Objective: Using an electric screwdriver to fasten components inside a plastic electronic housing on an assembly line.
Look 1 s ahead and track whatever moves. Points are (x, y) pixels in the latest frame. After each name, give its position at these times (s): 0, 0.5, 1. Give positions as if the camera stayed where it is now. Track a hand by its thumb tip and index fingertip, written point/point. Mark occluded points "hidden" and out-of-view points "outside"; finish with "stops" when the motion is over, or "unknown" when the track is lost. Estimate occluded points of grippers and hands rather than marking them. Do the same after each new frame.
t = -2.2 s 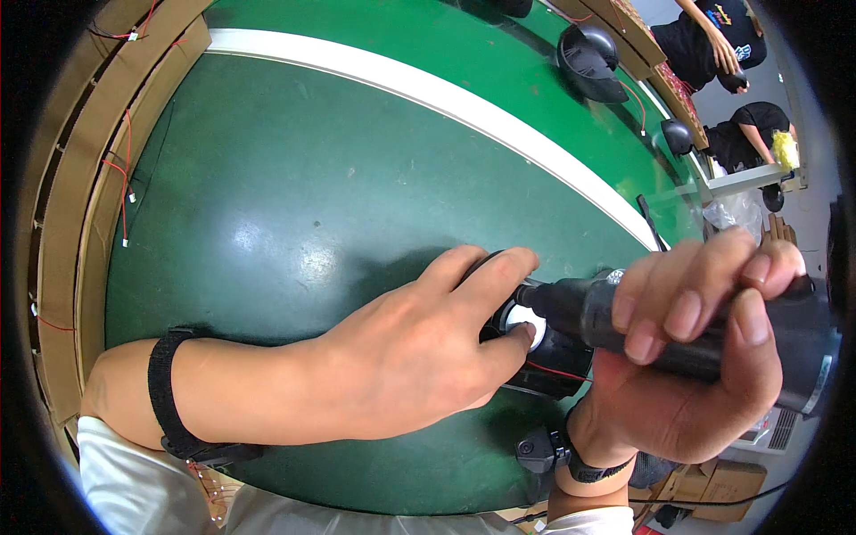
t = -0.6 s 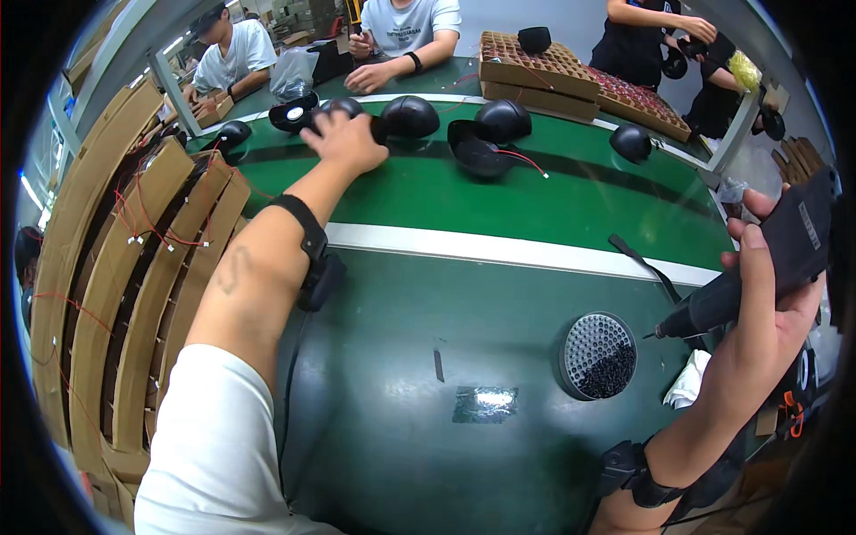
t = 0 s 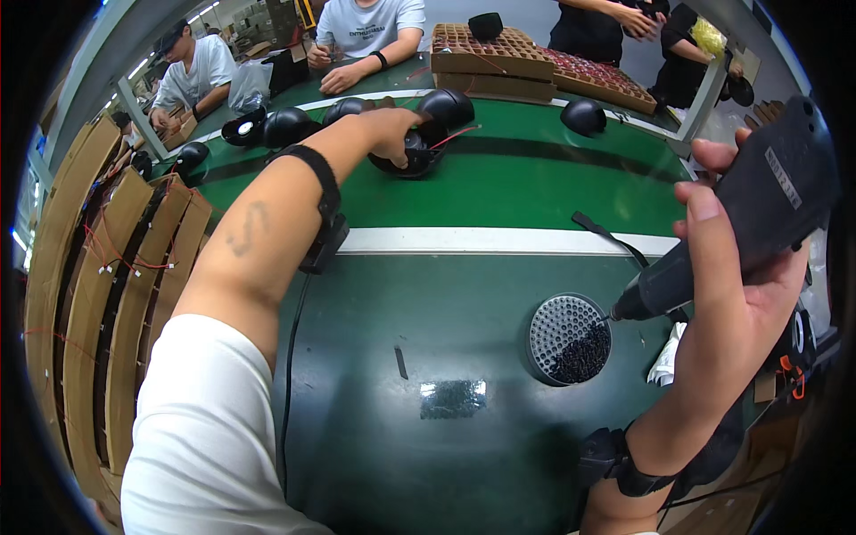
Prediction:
dark gray electric screwdriver: (736, 221) (685, 214) (660, 261)
black plastic speaker housing: (408, 151) (457, 309) (452, 387)
left hand: (396, 165)/(425, 119) (412, 333)/(446, 249) (430, 427)/(445, 359)
right hand: (698, 192)/(732, 135) (668, 194)/(664, 152) (632, 239)/(634, 207)

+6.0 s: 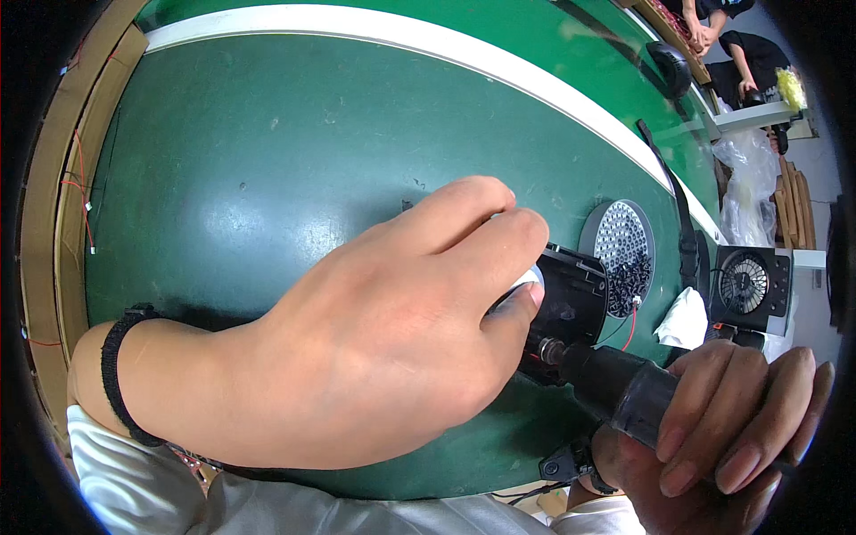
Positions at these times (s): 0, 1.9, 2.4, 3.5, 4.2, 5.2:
dark gray electric screwdriver: (675, 408) hidden (781, 302) (783, 268) (726, 441) (692, 447)
black plastic speaker housing: (535, 314) (512, 306) (473, 315) (483, 312) (515, 327) (499, 307)
left hand: (453, 369)/(528, 298) (448, 370)/(528, 312) (399, 384)/(461, 342) (418, 369)/(475, 303) (506, 366)/(554, 330) (419, 395)/(505, 324)

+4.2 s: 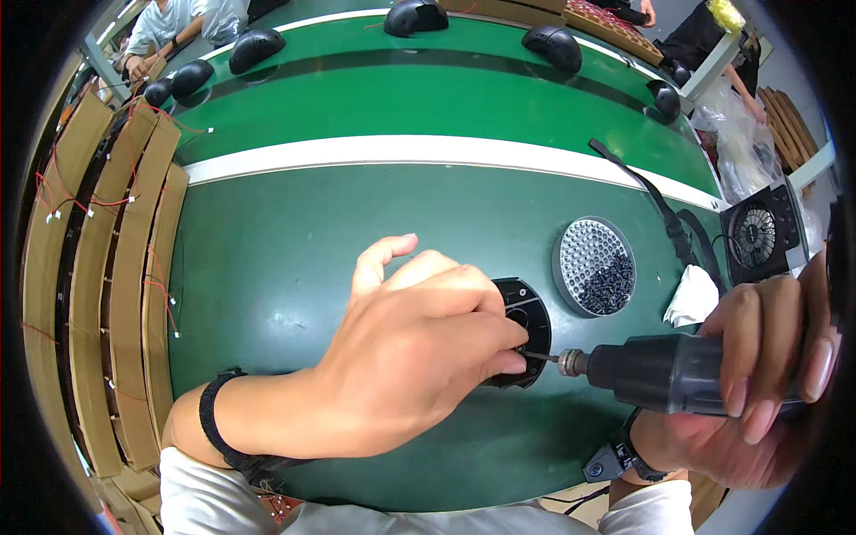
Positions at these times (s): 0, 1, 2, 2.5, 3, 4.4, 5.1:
dark gray electric screwdriver: (702, 374) (645, 386) (610, 370) (600, 382) (593, 396) (731, 316) (731, 316)
black plastic speaker housing: (488, 334) (462, 324) (435, 320) (419, 319) (431, 327) (364, 57) (297, 57)
black plastic speaker housing: hidden hidden hidden (643, 106) (643, 106) (643, 106) (621, 115)
left hand: (494, 366)/(515, 329) (442, 406)/(486, 336) (441, 393)/(482, 337) (439, 391)/(479, 332) (441, 390)/(485, 335) (368, 71)/(361, 51) (375, 231)/(385, 202)

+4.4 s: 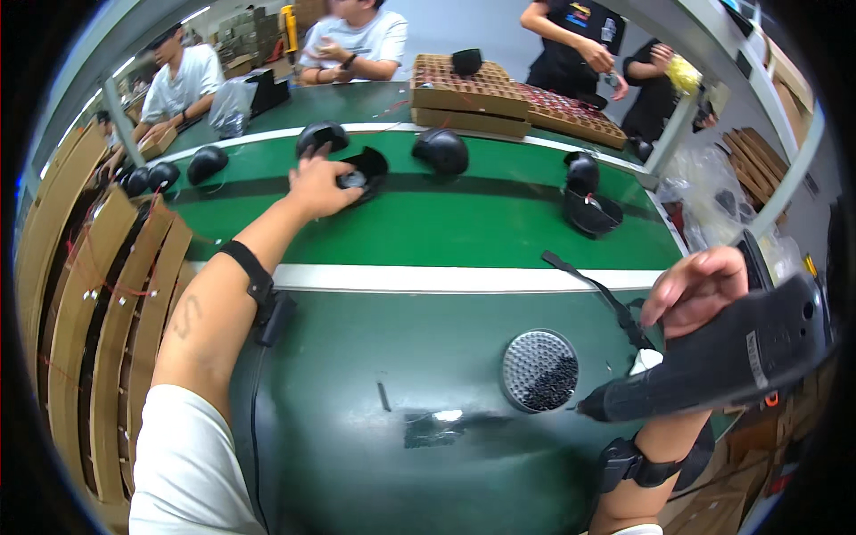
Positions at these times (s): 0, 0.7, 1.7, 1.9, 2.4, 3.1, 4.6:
dark gray electric screwdriver: (716, 358) (716, 358) (716, 358) (716, 358) (716, 358) (716, 358) (649, 366)
black plastic speaker housing: (354, 178) (296, 203) stops
black plastic speaker housing: (591, 211) (590, 209) (433, 420) (436, 423) (442, 433) (444, 432) (421, 426)
left hand: (358, 190)/(352, 169) (358, 344)/(366, 321) (390, 453)/(399, 382) (392, 463)/(399, 385) (393, 462)/(406, 391) (393, 465)/(410, 412) (399, 469)/(403, 438)
right hand: (760, 337)/(704, 244) (612, 202)/(604, 216) (455, 420)/(442, 379) (444, 450)/(413, 411) (440, 447)/(409, 409) (445, 444)/(412, 406) (747, 416)/(716, 265)

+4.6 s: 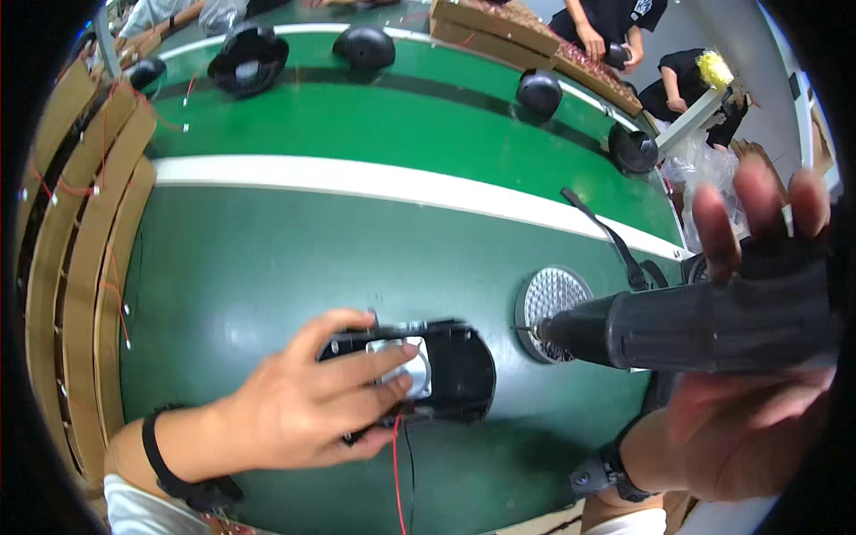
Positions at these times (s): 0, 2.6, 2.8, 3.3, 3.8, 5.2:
dark gray electric screwdriver: (709, 325) (597, 398) (573, 402) (510, 401) (528, 400) (704, 274)
black plastic speaker housing: (408, 372) (418, 372) (424, 371) (426, 370) (425, 370) (409, 366)
left hand: (389, 431)/(398, 392) (389, 427)/(398, 389) (395, 428)/(400, 395) (396, 415)/(392, 402) (397, 410)/(396, 405) (393, 479)/(390, 385)

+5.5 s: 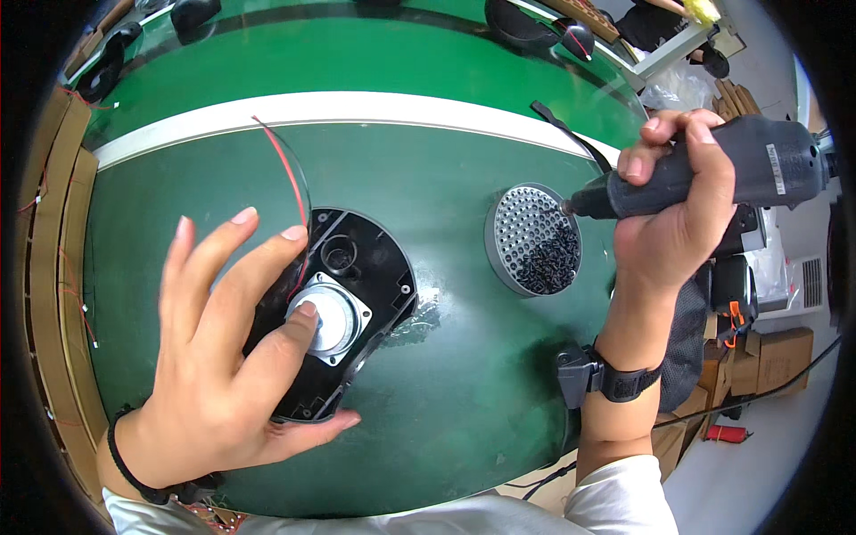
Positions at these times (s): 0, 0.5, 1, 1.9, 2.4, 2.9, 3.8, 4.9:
dark gray electric screwdriver: (702, 167) (689, 160) (697, 181) (561, 356) (506, 366) (645, 391) (794, 214) (800, 220)
black plastic speaker housing: (334, 314) (341, 315) (345, 317) (391, 303) (391, 305) (345, 310) outside outside
black plastic speaker housing: (519, 24) (519, 24) (519, 24) (519, 24) (519, 24) (519, 24) (519, 24) outside
left hand: (327, 406)/(300, 317) (312, 394)/(312, 321) (321, 385)/(316, 324) (342, 376)/(332, 333) (336, 359)/(329, 351) (337, 376)/(330, 331) (243, 46)/(217, 38) (375, 33)/outside
right hand: (700, 130)/(681, 117) (670, 120)/(656, 119) (724, 147)/(708, 124) (746, 388)/(738, 299) (655, 436)/(666, 349) (735, 450)/(721, 307) (779, 179)/(770, 164) (781, 181)/(769, 162)

